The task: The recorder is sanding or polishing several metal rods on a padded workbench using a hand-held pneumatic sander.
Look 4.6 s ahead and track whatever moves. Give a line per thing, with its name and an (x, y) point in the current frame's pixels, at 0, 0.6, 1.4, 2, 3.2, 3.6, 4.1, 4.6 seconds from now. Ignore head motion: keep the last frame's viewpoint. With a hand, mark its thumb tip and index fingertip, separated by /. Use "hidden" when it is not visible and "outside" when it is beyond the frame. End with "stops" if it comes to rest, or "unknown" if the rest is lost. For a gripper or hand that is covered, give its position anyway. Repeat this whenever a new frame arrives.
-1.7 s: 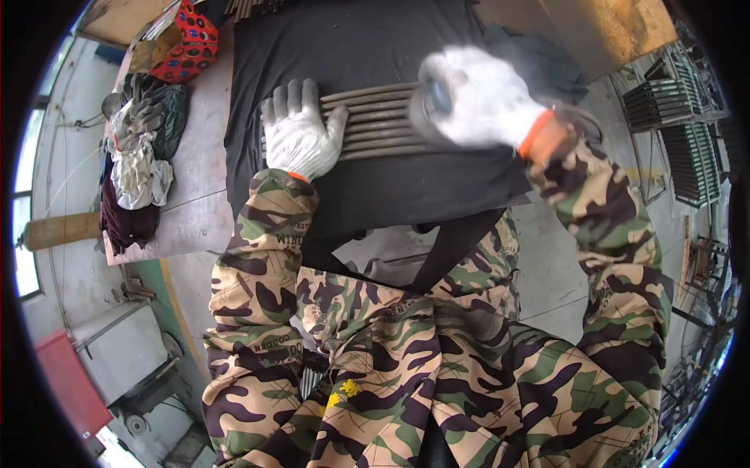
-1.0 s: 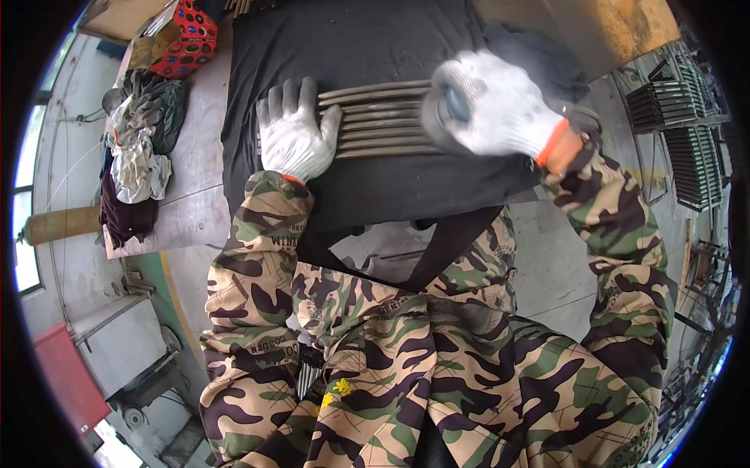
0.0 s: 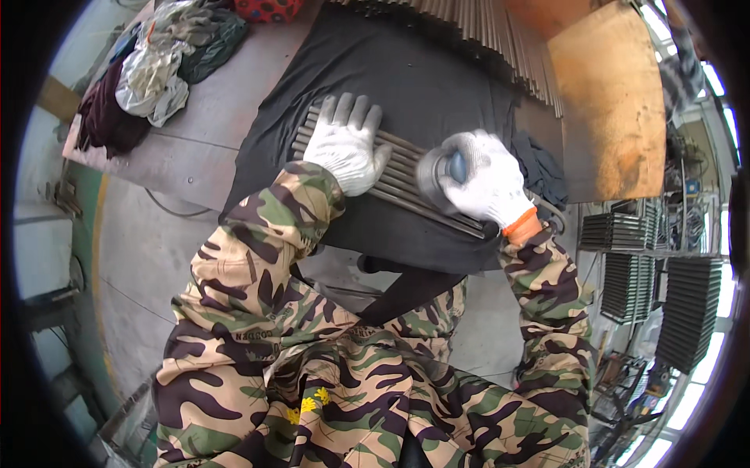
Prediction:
blue pneumatic sander: (448, 173) (432, 157) (432, 164) (450, 178) (457, 194) (462, 203) (465, 193) (432, 173)
left hand: (382, 149)/(376, 108) (375, 161)/(369, 116) (367, 170)/(361, 124) (380, 151)/(374, 111) (376, 200)/(379, 122) (381, 198)/(374, 120) (382, 170)/(373, 115) (375, 140)/(369, 103)
right hand: (447, 169)/(450, 149) (433, 155)/(438, 135) (435, 165)/(438, 145) (451, 174)/(455, 154) (457, 190)/(463, 170) (463, 200)/(467, 180) (463, 193)/(469, 172) (428, 171)/(432, 150)

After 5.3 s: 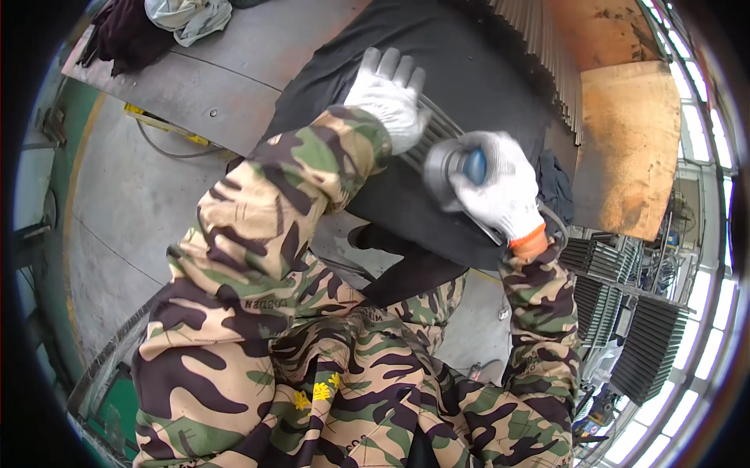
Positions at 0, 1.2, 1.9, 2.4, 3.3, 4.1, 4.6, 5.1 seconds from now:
blue pneumatic sander: (461, 170) (470, 134) (486, 150) (488, 175) (458, 164) (459, 162) (467, 150) (467, 147)
left hand: (421, 110)/(416, 78) (415, 116)/(415, 79) (414, 107)/(411, 73) (405, 107)/(404, 77) (412, 100)/(419, 70) (422, 106)/(424, 75) (417, 100)/(424, 76) (416, 113)/(425, 81)
right hand: (463, 168)/(469, 143) (469, 128)/(479, 107) (486, 143)/(494, 127) (490, 173)/(496, 155) (459, 157)/(467, 139) (458, 160)/(466, 133) (468, 146)/(476, 121) (467, 144)/(476, 118)

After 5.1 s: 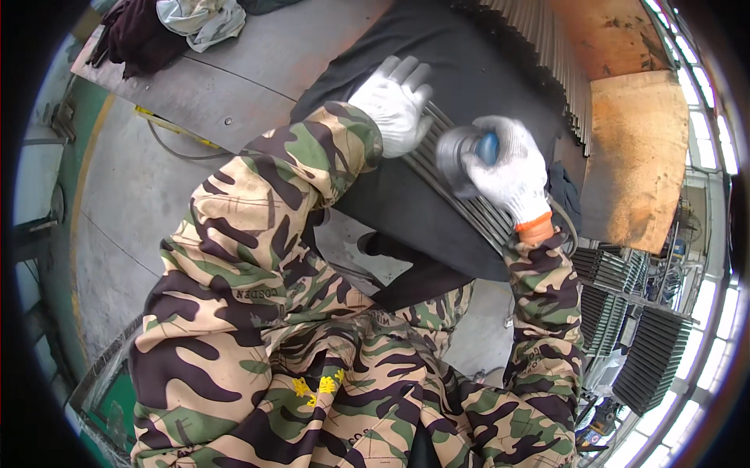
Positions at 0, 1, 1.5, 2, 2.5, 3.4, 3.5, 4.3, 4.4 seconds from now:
blue pneumatic sander: (472, 154) (464, 160) (457, 170) (462, 169) (473, 185) (496, 176) (516, 181) (546, 224) (547, 227)
bunch of metal rods: (442, 152) (436, 153) (421, 153) (411, 154) (410, 148) (399, 153) (401, 155) (415, 168) (414, 165)
left hand: (422, 121)/(430, 89) (427, 111)/(429, 81) (411, 122)/(416, 87) (403, 124)/(406, 92) (402, 108)/(402, 77) (384, 107)/(383, 75) (393, 132)/(391, 83) (446, 236)/(490, 179) (446, 231)/(489, 177)
right hand: (472, 151)/(480, 125) (460, 154)/(472, 132) (458, 163)/(465, 145) (465, 163)/(471, 147) (476, 180)/(483, 164) (502, 175)/(505, 158) (517, 187)/(527, 166) (551, 227)/(559, 212) (551, 231)/(560, 216)

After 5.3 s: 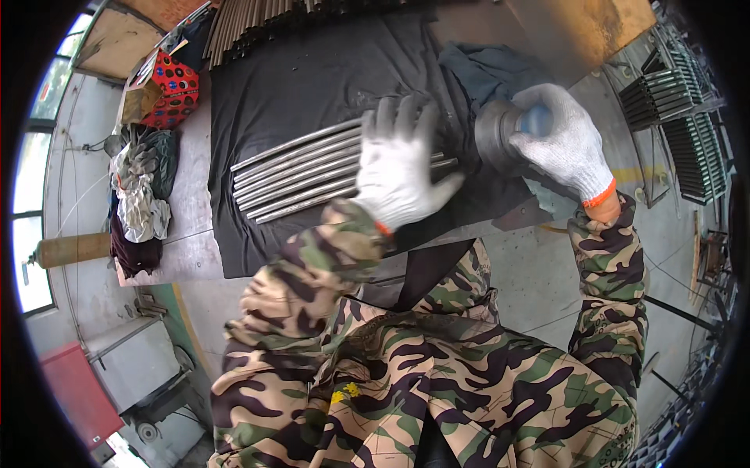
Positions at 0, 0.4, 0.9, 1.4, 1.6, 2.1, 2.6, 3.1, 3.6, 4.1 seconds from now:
blue pneumatic sander: (518, 131) (524, 134) (505, 112) (462, 111) (482, 107) (473, 112) (427, 133) (420, 118) (416, 112) (369, 131)
bunch of metal rods: (340, 164) (341, 155) (331, 155) (331, 155) (331, 155) (331, 155) (342, 145) (341, 152) (338, 152) (328, 162)
left hand: (452, 176)/(433, 108) (445, 146)/(423, 102) (473, 217)/(459, 179) (518, 168)/(502, 163) (518, 180)/(509, 174) (368, 193)/(337, 147) (317, 147)/(290, 124) (318, 160)/(288, 132) (311, 147)/(286, 130) (304, 167)/(272, 137)
right hand: (518, 134)/(525, 102) (528, 140)/(533, 106) (507, 107)/(514, 68) (442, 90)/(450, 63) (470, 135)/(492, 68) (480, 109)/(473, 72) (429, 131)/(418, 103) (418, 115)/(411, 92) (415, 109)/(406, 87) (364, 126)/(359, 104)

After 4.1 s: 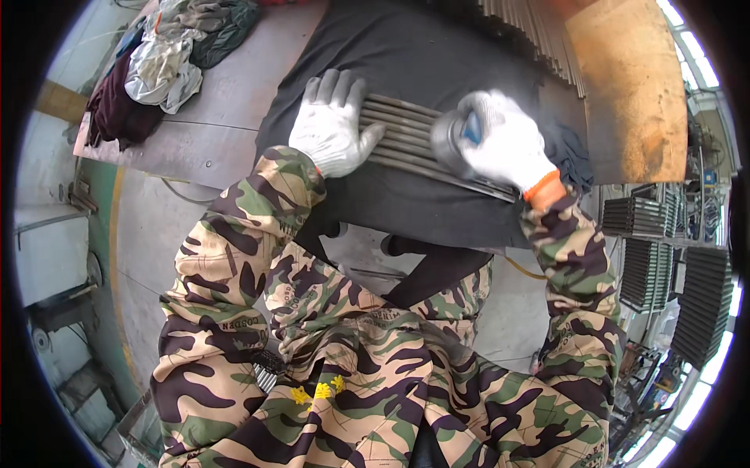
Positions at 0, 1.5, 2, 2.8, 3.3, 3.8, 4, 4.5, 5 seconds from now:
blue pneumatic sander: (462, 136) (432, 130) (443, 125) (478, 144) (477, 162) (458, 153) (456, 143) (428, 126) (466, 137)
bunch of metal rods: (407, 138) (406, 131) (412, 134) (413, 138) (412, 144) (408, 156) (411, 156) (407, 157) (417, 159)
left hand: (376, 128)/(365, 82) (378, 100)/(366, 69) (388, 106)/(382, 75) (378, 111)/(370, 76) (369, 109)/(363, 83) (360, 132)/(354, 94) (366, 130)/(362, 96) (369, 135)/(367, 98) (382, 126)/(372, 88)
right hand: (462, 130)/(467, 109) (433, 126)/(434, 101) (445, 123)/(446, 96) (481, 138)/(485, 117) (483, 159)/(485, 135) (463, 150)/(465, 121) (459, 137)/(461, 112) (434, 118)/(434, 100) (473, 131)/(471, 111)

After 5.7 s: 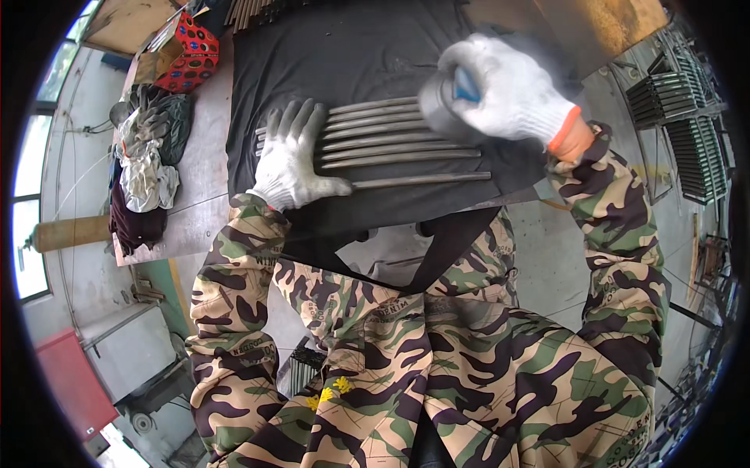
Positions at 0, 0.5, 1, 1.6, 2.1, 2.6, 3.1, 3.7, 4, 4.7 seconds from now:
blue pneumatic sander: (456, 97) (504, 86) (563, 109) (550, 91) (456, 93) (449, 92) (442, 94) (426, 83) (395, 80) (363, 109)
bunch of metal rods: (370, 138) (364, 138) (353, 131) (346, 125) (359, 106) (357, 110) (353, 114) (345, 114) (349, 108) (342, 116)
left hand: (348, 178)/(318, 106) (381, 164)/(345, 98) (377, 138)/(332, 84) (375, 145)/(342, 93) (371, 100)/(344, 71) (371, 104)/(338, 71) (369, 101)/(338, 70) (354, 115)/(315, 81) (323, 107)/(292, 84) (321, 119)/(292, 88)
right hand: (457, 89)/(451, 64) (510, 84)/(503, 49) (571, 113)/(564, 74) (559, 96)/(552, 55) (456, 89)/(452, 64) (444, 91)/(441, 66) (438, 90)/(434, 68) (422, 77)/(415, 55) (389, 75)/(384, 52) (357, 105)/(347, 78)

